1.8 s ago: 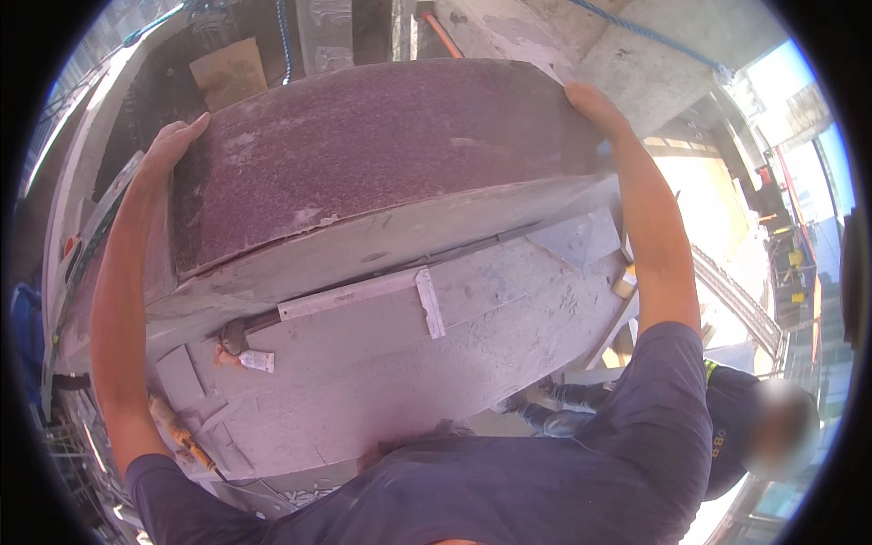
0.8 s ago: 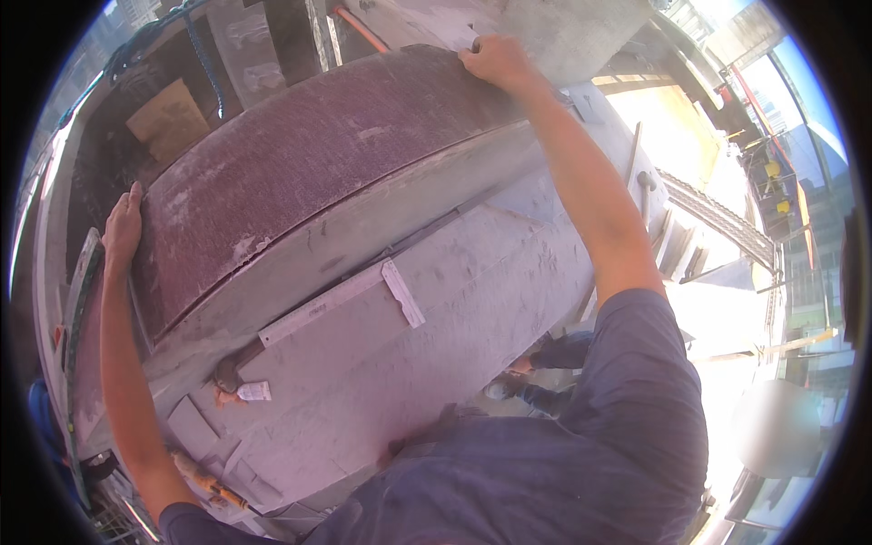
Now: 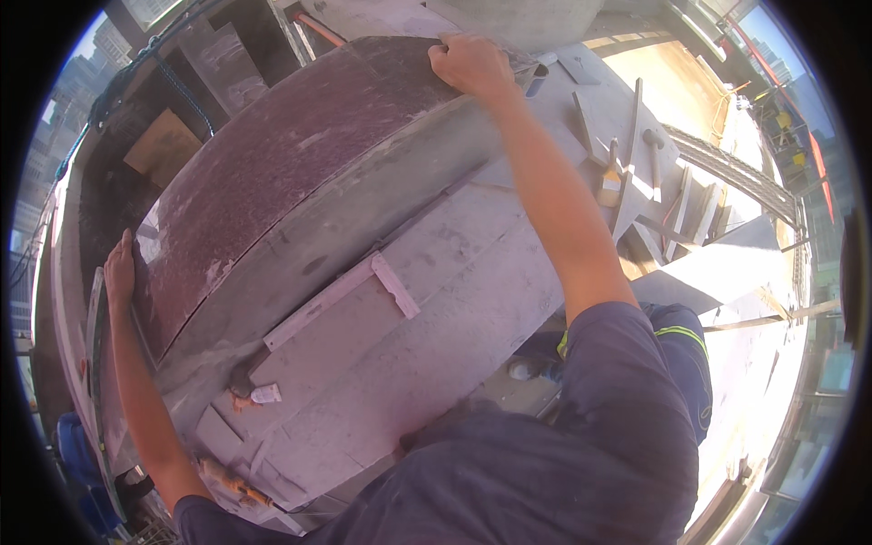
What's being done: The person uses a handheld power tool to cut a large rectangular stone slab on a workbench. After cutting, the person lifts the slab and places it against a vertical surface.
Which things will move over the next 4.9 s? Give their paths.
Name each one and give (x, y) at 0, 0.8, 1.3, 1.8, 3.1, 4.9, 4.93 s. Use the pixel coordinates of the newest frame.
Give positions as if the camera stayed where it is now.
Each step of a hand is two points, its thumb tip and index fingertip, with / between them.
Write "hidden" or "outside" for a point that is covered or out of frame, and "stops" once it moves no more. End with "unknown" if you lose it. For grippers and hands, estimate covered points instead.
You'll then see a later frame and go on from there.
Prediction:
maroon granite slab: (279, 166) (277, 155) (259, 172) (266, 171) (263, 175) (225, 214) (223, 216)
left hand: (124, 232)/(124, 237) (123, 227)/(122, 233) (130, 222)/(135, 230) (149, 212)/(148, 227) (131, 219)/(141, 238) (141, 229)/(151, 240) (142, 233)/(151, 242)
right hand: (438, 51)/(445, 47) (439, 45)/(443, 38) (461, 45)/(456, 33) (472, 39)/(472, 27) (459, 42)/(468, 25) (167, 312)/(151, 287) (167, 311)/(152, 286)

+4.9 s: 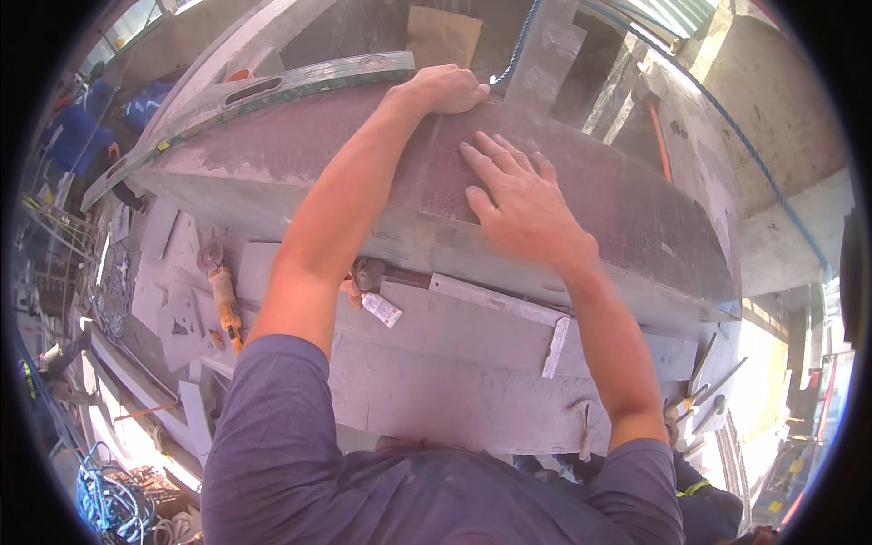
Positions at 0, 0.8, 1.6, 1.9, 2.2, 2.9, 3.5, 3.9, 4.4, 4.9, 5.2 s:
maroon granite slab: (586, 198) (586, 192) (605, 196) (602, 190) (602, 189) (595, 184) (574, 185) (546, 173) (570, 171) (559, 163) (559, 163)
left hand: (483, 90)/(465, 100) (458, 86)/(464, 83) (484, 88)/(473, 94) (475, 86)/(480, 99) (482, 86)/(488, 97) (475, 83)/(471, 85) (456, 84)/(459, 85) (439, 79)/(439, 84) (450, 61)/(427, 68) (443, 54)/(420, 57) (446, 76)/(428, 86)
right hand: (483, 181)/(477, 143) (520, 111)/(525, 106) (494, 162)/(497, 120) (501, 149)/(509, 95) (491, 180)/(497, 134) (493, 174)/(495, 132) (582, 128)/(585, 127) (566, 122)/(576, 110) (697, 211)/(704, 201) (698, 224)/(707, 208) (686, 232)/(696, 216)

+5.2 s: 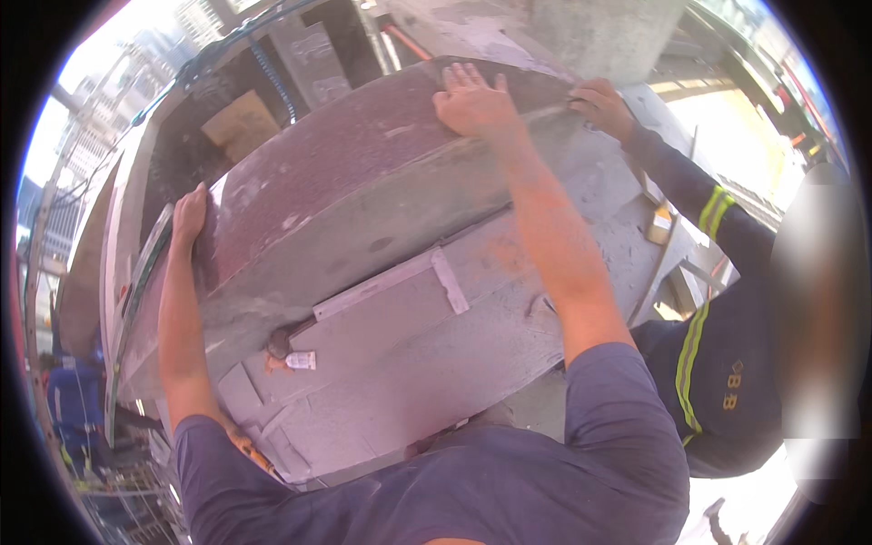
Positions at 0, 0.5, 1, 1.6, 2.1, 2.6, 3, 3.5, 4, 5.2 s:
maroon granite slab: (341, 161) (341, 161) (341, 161) (328, 147) (321, 142) (361, 161) (361, 154) (345, 147) (364, 125) (343, 414)
left hand: (204, 184)/(207, 197) (202, 187)/(209, 183) (193, 188)/(198, 179) (214, 286)/(194, 281) (202, 275)/(190, 264) (205, 167)/(206, 180) (214, 164)/(213, 182) (190, 152)/(199, 167) (137, 148)/(154, 154) unknown
right hand: (444, 93)/(452, 70) (460, 88)/(466, 64) (455, 86)/(462, 64) (265, 133)/(272, 120) (264, 130)/(270, 117) (487, 65)/(496, 54) (472, 35)/(487, 44) (466, 14)/(484, 24) outside (621, 294)/(610, 303)

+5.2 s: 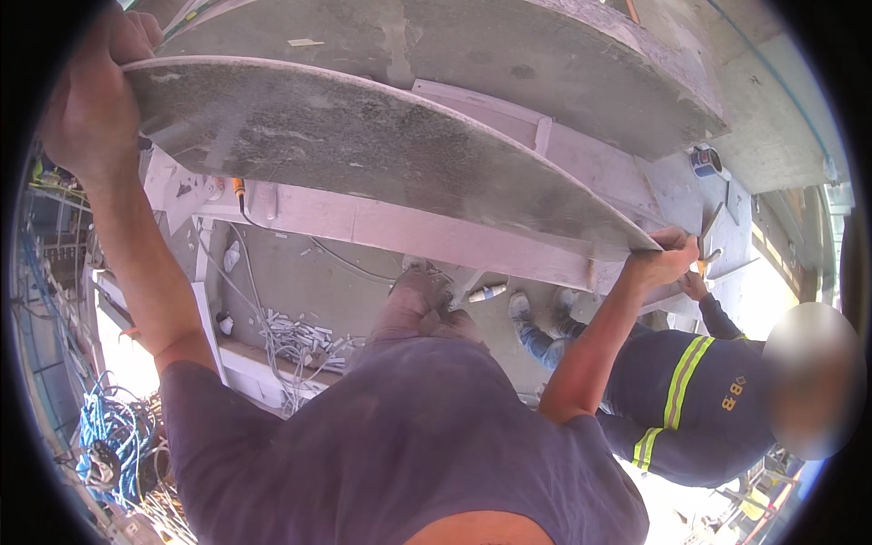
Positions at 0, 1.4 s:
maroon granite slab: (388, 157) (331, 188)
right hand: (679, 233)/(662, 240) (595, 226)/(569, 230)

